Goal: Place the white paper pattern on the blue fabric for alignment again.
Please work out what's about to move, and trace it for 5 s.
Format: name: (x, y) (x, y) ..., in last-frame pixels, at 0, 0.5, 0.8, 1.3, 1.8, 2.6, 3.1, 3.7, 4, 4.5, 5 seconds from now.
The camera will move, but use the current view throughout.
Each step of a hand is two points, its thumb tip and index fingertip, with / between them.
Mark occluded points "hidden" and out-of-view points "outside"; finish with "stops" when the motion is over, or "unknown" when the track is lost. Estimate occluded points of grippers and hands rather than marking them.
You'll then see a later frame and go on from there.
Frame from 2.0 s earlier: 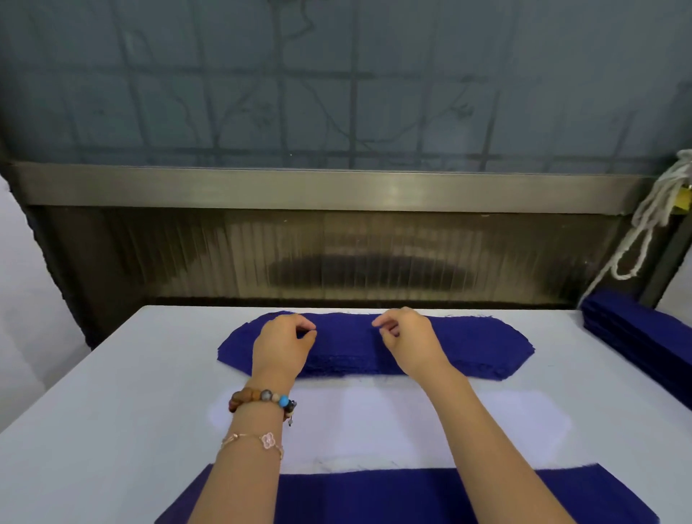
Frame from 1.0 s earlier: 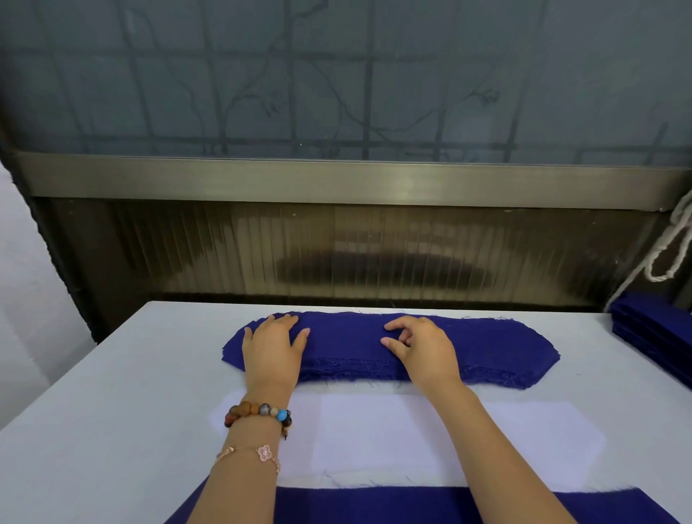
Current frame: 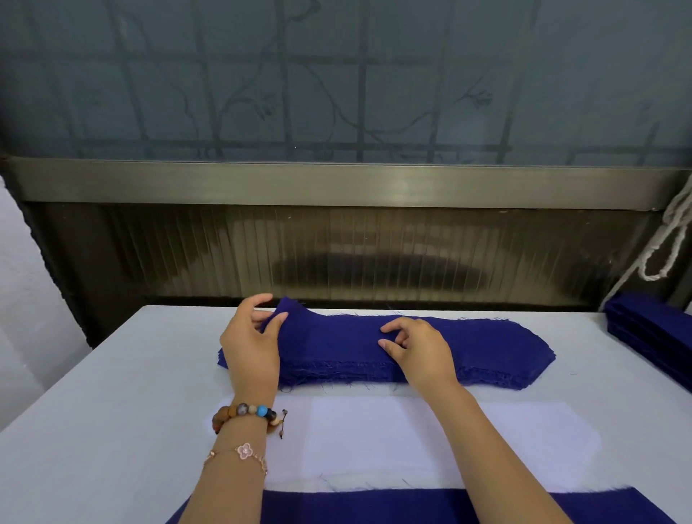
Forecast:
blue fabric piece: (376, 341) (376, 337) (381, 339) (385, 337) (390, 340) (394, 336) (406, 386) (410, 502) outside outside outside
left hand: (280, 312)/(268, 296) (259, 310)/(260, 303) (259, 311)/(259, 304) (259, 311)/(255, 306) (264, 324)/(272, 311) (255, 298)/(262, 286) (225, 360)/(237, 348) (197, 481)/(216, 464) (200, 494)/(222, 475) (196, 512)/(220, 484) (187, 502)/(206, 489)
right hand: (380, 337)/(384, 324) (379, 341)/(389, 294) (410, 331)/(420, 316) (498, 332)/(517, 329) (522, 335)/(525, 338) (538, 325)/(537, 320) (581, 386)/(591, 400) (648, 490)/(655, 512) (666, 508)/(670, 523) outside (653, 506)/outside

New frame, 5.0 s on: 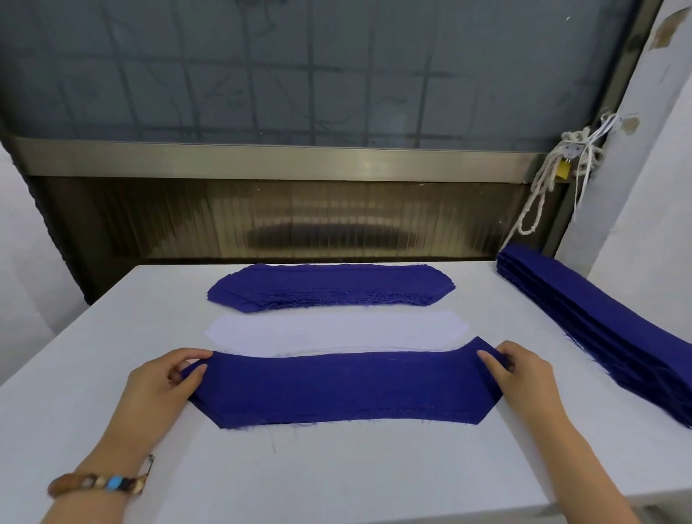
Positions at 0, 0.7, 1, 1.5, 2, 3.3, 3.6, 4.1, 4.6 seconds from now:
left hand: (198, 369)/(211, 360) (199, 381)/(216, 366) (198, 382)/(222, 362) (182, 384)/(229, 365) (209, 347)/(235, 342) (231, 318)/(229, 312) (233, 320)/(232, 320) (238, 311)/(238, 311) (237, 304)/(239, 300)
right hand: (483, 353)/(497, 372) (482, 359)/(487, 355) (484, 361)/(477, 356) (485, 360)/(462, 356) (479, 343)/(461, 348) (364, 320)/(362, 309) (364, 320)/(363, 310) (365, 319)/(361, 309) (369, 317)/(369, 308)

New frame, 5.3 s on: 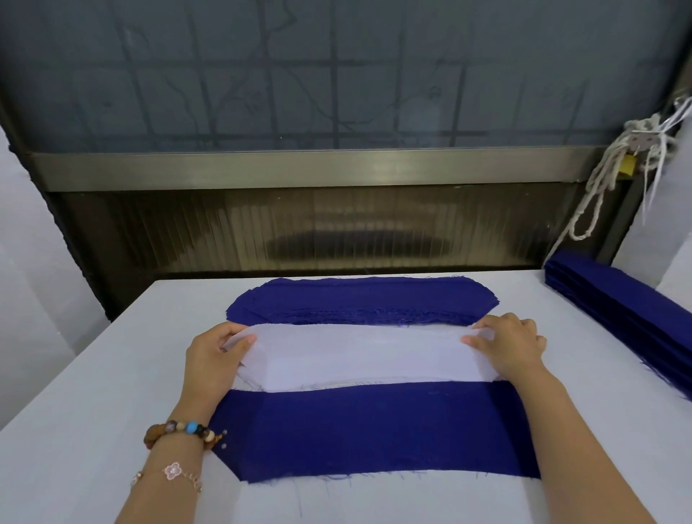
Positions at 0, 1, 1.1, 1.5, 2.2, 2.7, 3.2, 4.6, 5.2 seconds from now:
white paper pattern: (365, 353) (377, 351) (379, 362) (380, 405) (381, 419) (381, 420) (381, 420) stops
left hand: (250, 334)/(252, 333) (248, 329)/(239, 324) (247, 345)/(238, 339) (242, 403)/(241, 392) (243, 406)/(234, 384) (241, 410)/(233, 383) (216, 413)/(229, 404) (244, 360)/(256, 354) (264, 348)/(262, 339)
right hand: (462, 331)/(477, 325) (519, 328)/(527, 330) (524, 336)/(531, 339) (534, 370)/(535, 377) (525, 376)/(539, 388) (522, 385)/(531, 382) (540, 386)/(536, 384) (467, 354)/(459, 355) (362, 347)/(364, 338)

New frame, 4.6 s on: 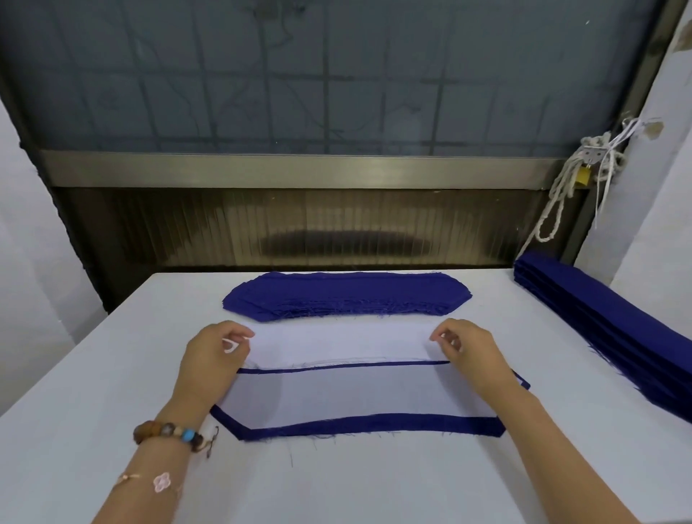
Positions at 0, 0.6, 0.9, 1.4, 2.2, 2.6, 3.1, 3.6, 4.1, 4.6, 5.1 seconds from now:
white paper pattern: (353, 342) (353, 342) (353, 342) (353, 344) (348, 339) (346, 339) (351, 338) (350, 340) (354, 340) (356, 339) (359, 326)
left hand: (242, 342)/(252, 336) (259, 333)/(257, 325) (246, 328)/(231, 315) (242, 330)/(242, 323) (246, 325)/(243, 338) (245, 318)/(253, 307) (248, 327)/(254, 325) (245, 328)/(250, 327) (245, 328)/(248, 327) (245, 321)/(250, 318) (240, 307)/(240, 302)
right hand: (440, 338)/(433, 339) (348, 333)/(351, 326) (348, 332)/(350, 315) (348, 332)/(349, 318) (350, 331)/(350, 314) (349, 332)/(350, 315) (368, 327)/(370, 324) (434, 327)/(444, 324) (464, 326)/(478, 325) (469, 311)/(470, 314) (482, 302)/(482, 303)

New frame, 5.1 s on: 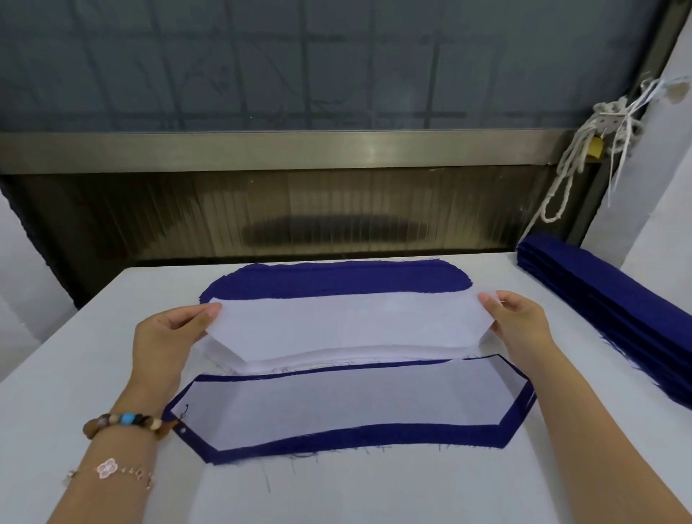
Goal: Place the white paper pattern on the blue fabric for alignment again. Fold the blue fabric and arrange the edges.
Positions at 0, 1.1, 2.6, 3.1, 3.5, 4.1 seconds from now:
white paper pattern: (348, 322) (349, 392) stops
left hand: (212, 306)/(213, 300) (199, 384)/(205, 380) (188, 397)/(200, 388) (180, 404)/(199, 391) (225, 416)/(221, 402) (227, 351)/(237, 358)
right hand: (484, 291)/(484, 293) (500, 358)/(500, 365) (502, 360)/(504, 353) (506, 362)/(499, 363) (466, 383)/(470, 375) (446, 337)/(449, 346)

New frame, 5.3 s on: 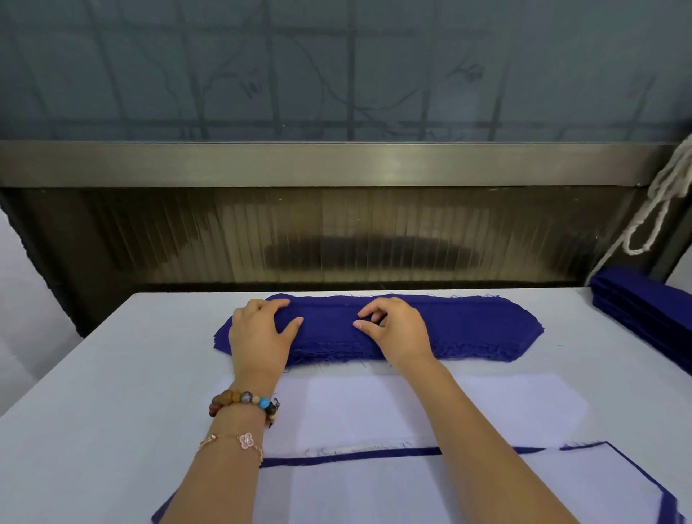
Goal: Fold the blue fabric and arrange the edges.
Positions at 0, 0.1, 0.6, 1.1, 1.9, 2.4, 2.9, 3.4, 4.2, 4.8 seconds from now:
blue fabric piece: (376, 324) (376, 324) (376, 324) (376, 324) (368, 321) (377, 315) (383, 318) (387, 319) (399, 311) (407, 397)
left hand: (297, 313)/(281, 299) (297, 312)/(265, 292) (295, 313)/(266, 299) (276, 313)/(270, 316) (271, 306)/(273, 295) (269, 308)/(276, 305) (270, 308)/(273, 304) (270, 306)/(257, 281) (266, 293)/(270, 278) (222, 397)/(227, 372)
right hand: (355, 320)/(361, 313) (356, 319)/(361, 312) (358, 319)/(361, 310) (358, 318)/(361, 310) (357, 318)/(366, 285) (392, 316)/(397, 298) (481, 313)/(493, 313) (520, 309)/(533, 317) (544, 307)/(544, 310) (608, 382)/(606, 392)

